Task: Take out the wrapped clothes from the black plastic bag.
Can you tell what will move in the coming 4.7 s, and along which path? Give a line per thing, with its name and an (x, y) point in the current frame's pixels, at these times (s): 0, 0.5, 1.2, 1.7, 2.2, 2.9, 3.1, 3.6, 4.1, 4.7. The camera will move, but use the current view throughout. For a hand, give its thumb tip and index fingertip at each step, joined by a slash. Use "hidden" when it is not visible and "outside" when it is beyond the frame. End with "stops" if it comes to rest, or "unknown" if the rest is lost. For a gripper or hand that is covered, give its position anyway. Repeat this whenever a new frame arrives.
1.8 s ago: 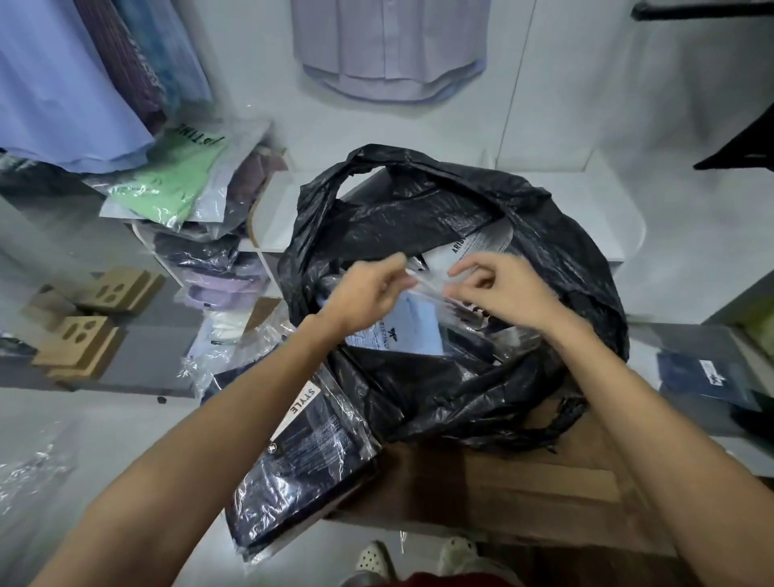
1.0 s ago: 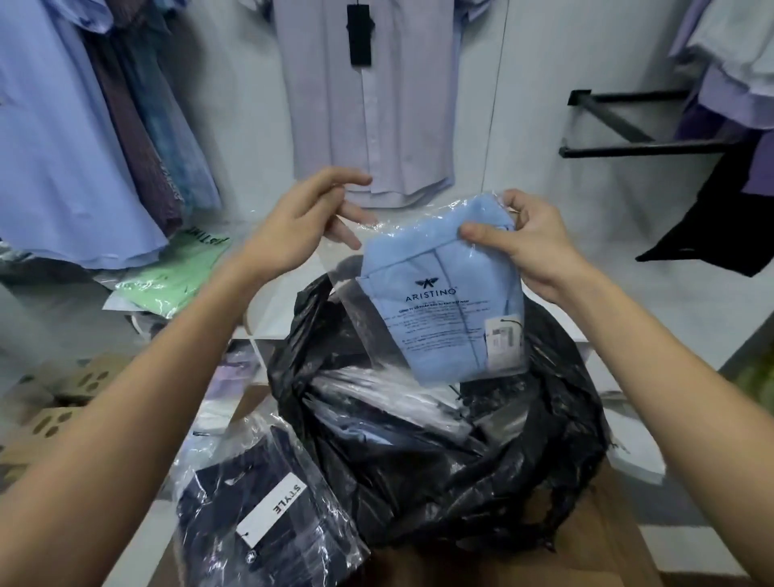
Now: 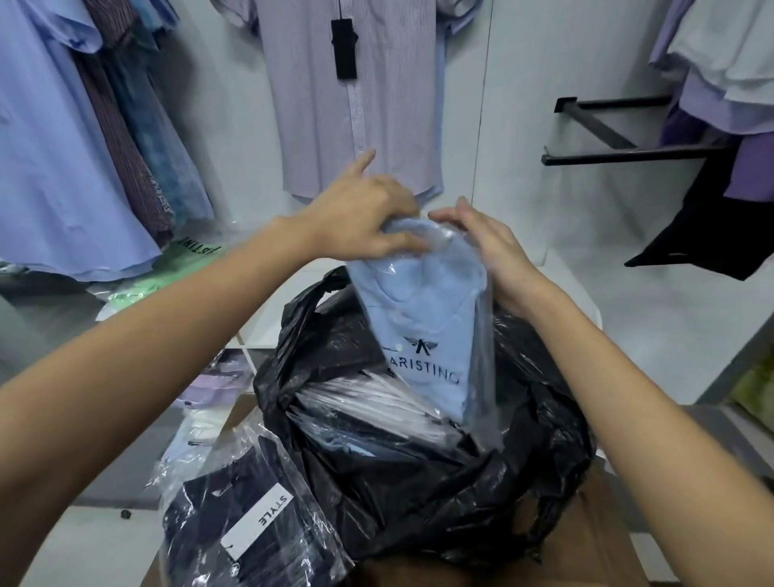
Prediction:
wrapped light blue polo shirt: (427, 321) (392, 288) (316, 301) (189, 480) (201, 546) (212, 539) stops
wrapped light blue polo shirt: hidden hidden hidden hidden hidden (337, 440) (338, 428) (384, 397) (413, 383) (397, 283)
left hand: (427, 243)/(396, 236) (345, 122)/(344, 175) (330, 274)/(331, 256) (197, 434)/(192, 414) (205, 519)/(164, 510) (334, 428)/(334, 423) (345, 399)/(348, 401) (355, 369)/(352, 346) (376, 335)/(361, 332) (322, 252)/(305, 255)
right hand: (456, 201)/(428, 218) (431, 267)/(437, 251) (374, 300)/(369, 281) (276, 438)/(284, 393) (269, 509)/(266, 481) (350, 453)/(359, 434) (349, 438)/(368, 418) (408, 357)/(399, 349) (431, 322)/(419, 316) (452, 320)/(451, 309)

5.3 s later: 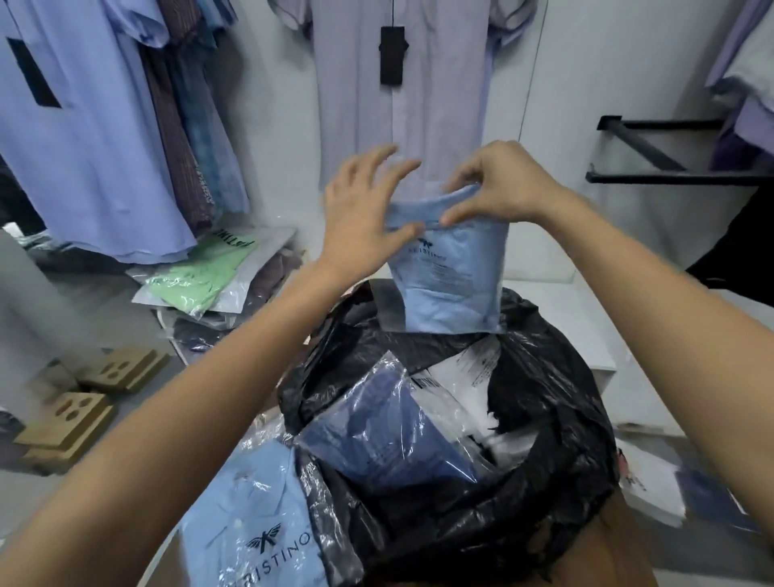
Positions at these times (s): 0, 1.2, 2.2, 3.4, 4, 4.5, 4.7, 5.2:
wrapped light blue polo shirt: (445, 264) (433, 224) (251, 463) (268, 529) stops
wrapped dark blue polo shirt: (381, 433) (381, 433) (381, 433) (395, 415) (447, 285) (454, 314) (449, 308) (453, 344)
left hand: (422, 225)/(412, 167) (368, 118)/(362, 114) (211, 425)/(206, 426) (398, 356)/(385, 355) (422, 189)/(409, 186) (345, 302)/(360, 288) (363, 254)/(392, 230) (443, 246)/(426, 229)
right hand: (440, 225)/(448, 200) (433, 196)/(452, 184) (296, 436)/(303, 384) (438, 423)/(440, 398) (490, 358)/(487, 342) (470, 258)/(487, 263) (451, 244)/(459, 238) (450, 234)/(458, 205)

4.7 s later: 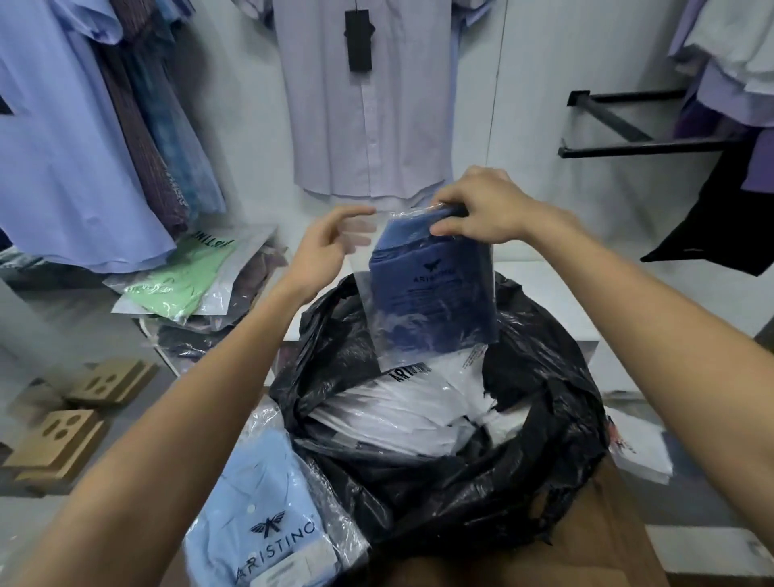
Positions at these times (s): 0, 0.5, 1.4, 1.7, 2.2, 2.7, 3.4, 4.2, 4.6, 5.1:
wrapped dark blue polo shirt: (429, 288) (435, 322) (324, 299) (237, 422) (228, 510) (256, 503) stops
wrapped black polo shirt: hidden hidden hidden hidden hidden (344, 450) (412, 348) (394, 283) (420, 238) (387, 271)
left hand: (344, 244)/(371, 217) (421, 229)/(403, 213) (296, 303)/(298, 281) (221, 409)/(217, 391) (211, 510)/(170, 487) (334, 469)/(342, 433) (373, 298)/(364, 307) (399, 199)/(393, 190) (390, 122)/(412, 125) (262, 265)/(286, 272)
right hand: (430, 227)/(437, 221) (428, 217)/(434, 188) (366, 268)/(359, 266) (291, 403)/(299, 354) (281, 491)/(280, 451) (369, 452)/(378, 454) (455, 338)/(466, 333) (446, 378)/(434, 352) (451, 301)/(424, 331) (452, 273)/(458, 262)

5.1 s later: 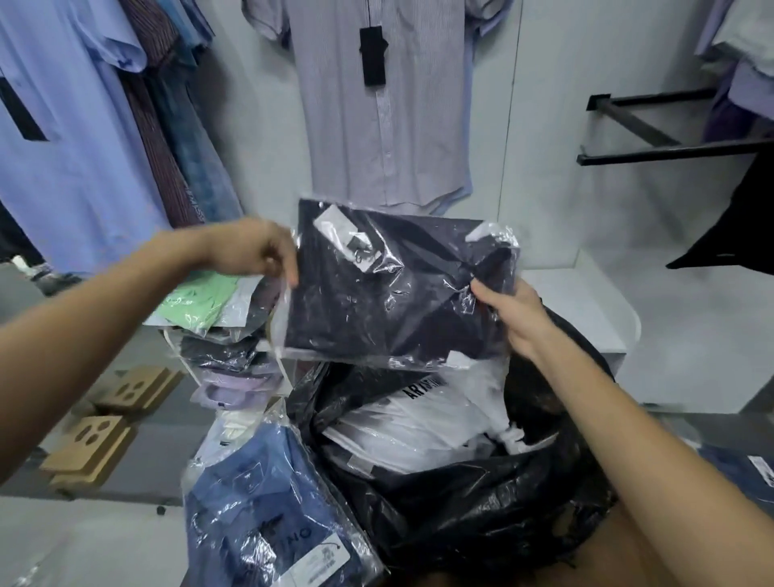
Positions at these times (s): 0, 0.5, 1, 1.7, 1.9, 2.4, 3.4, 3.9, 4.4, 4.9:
wrapped black polo shirt: (399, 288) (381, 269) (298, 273) (259, 521) (268, 517) (277, 515) stops
white Aristino package: (423, 405) (423, 405) (423, 405) (423, 405) (423, 405) (423, 401) (491, 319) (462, 274) (434, 331) (449, 364)
left hand: (277, 281)/(300, 289) (379, 257)/(374, 243) (266, 271)/(264, 263) (209, 498)/(180, 491) (221, 474)/(164, 454) (346, 421)/(352, 402) (458, 295)/(457, 291) (409, 271)/(411, 261) (415, 313)/(427, 337) (403, 327)/(410, 312)
right hand: (468, 286)/(473, 275) (403, 218)/(424, 207) (376, 312)/(367, 286) (301, 494)/(308, 469) (326, 449)/(336, 445) (420, 402)/(439, 368) (493, 285)/(505, 258) (506, 303)/(501, 283) (521, 307)/(502, 292) (518, 305)/(507, 285)

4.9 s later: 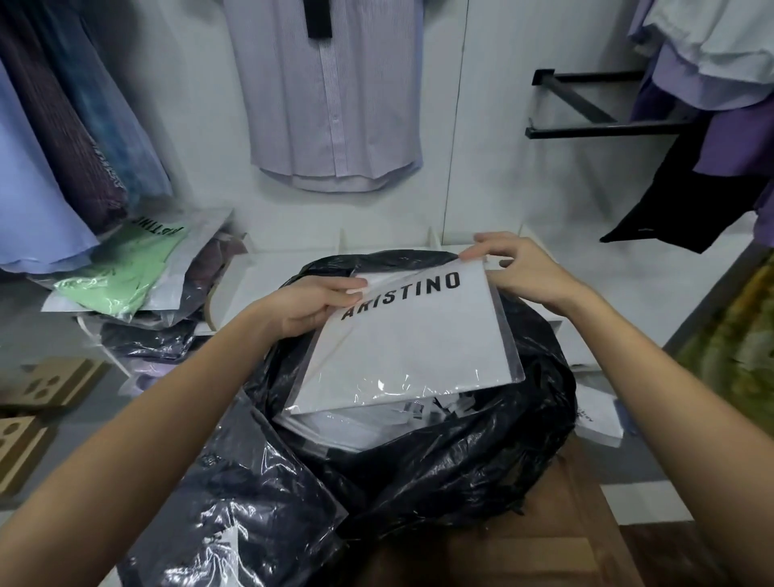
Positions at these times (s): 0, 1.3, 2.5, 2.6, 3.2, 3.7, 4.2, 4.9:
white Aristino package: (405, 339) (584, 476) (577, 527) stops
wrapped white NH Fashion shirt: (357, 426) (357, 426) (357, 426) (357, 426) (381, 367) (386, 386) (426, 351) (476, 222)
left hand: (356, 303)/(363, 287) (545, 457)/(534, 375) (367, 375)/(378, 359) (357, 385)/(366, 364) (357, 362)/(356, 359) (384, 402)/(372, 404) (406, 292)/(400, 281) (420, 250)/(412, 233)
right hand: (471, 277)/(461, 258) (602, 497)/(638, 447) (437, 374)/(436, 350) (410, 375)/(406, 352) (426, 338)/(430, 343) (426, 387)/(436, 388) (462, 255)/(472, 248) (507, 251)/(510, 238)

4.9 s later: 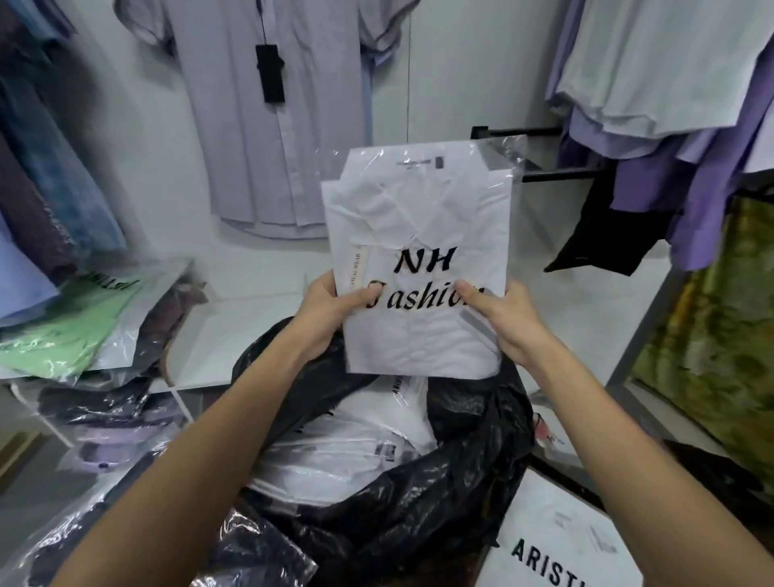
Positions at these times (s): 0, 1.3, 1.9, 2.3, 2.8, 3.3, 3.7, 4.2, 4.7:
wrapped white NH Fashion shirt: (421, 264) (497, 458) (467, 524) (440, 510) (440, 537) (443, 547) stops
white Aristino package: (399, 405) (399, 405) (399, 405) (399, 405) (399, 405) (399, 405) (398, 367) (414, 365) (407, 368)
black plastic bag: (381, 454) (381, 454) (381, 454) (370, 404) (370, 412) (369, 398) (376, 385) (375, 389) (376, 409)
left hand: (378, 290)/(370, 275) (462, 437)/(452, 414) (381, 539)/(402, 487) (355, 460)/(359, 465) (342, 429)/(350, 432) (336, 336)/(330, 327) (348, 350)/(344, 338) (382, 347)/(366, 343) (385, 390)/(353, 389)
right hand: (457, 286)/(460, 274) (527, 457)/(547, 424) (497, 498)/(502, 472) (471, 497)/(479, 469) (461, 514)/(494, 470) (402, 423)/(400, 398) (427, 380)/(415, 329) (462, 370)/(443, 332) (430, 400)/(415, 374)

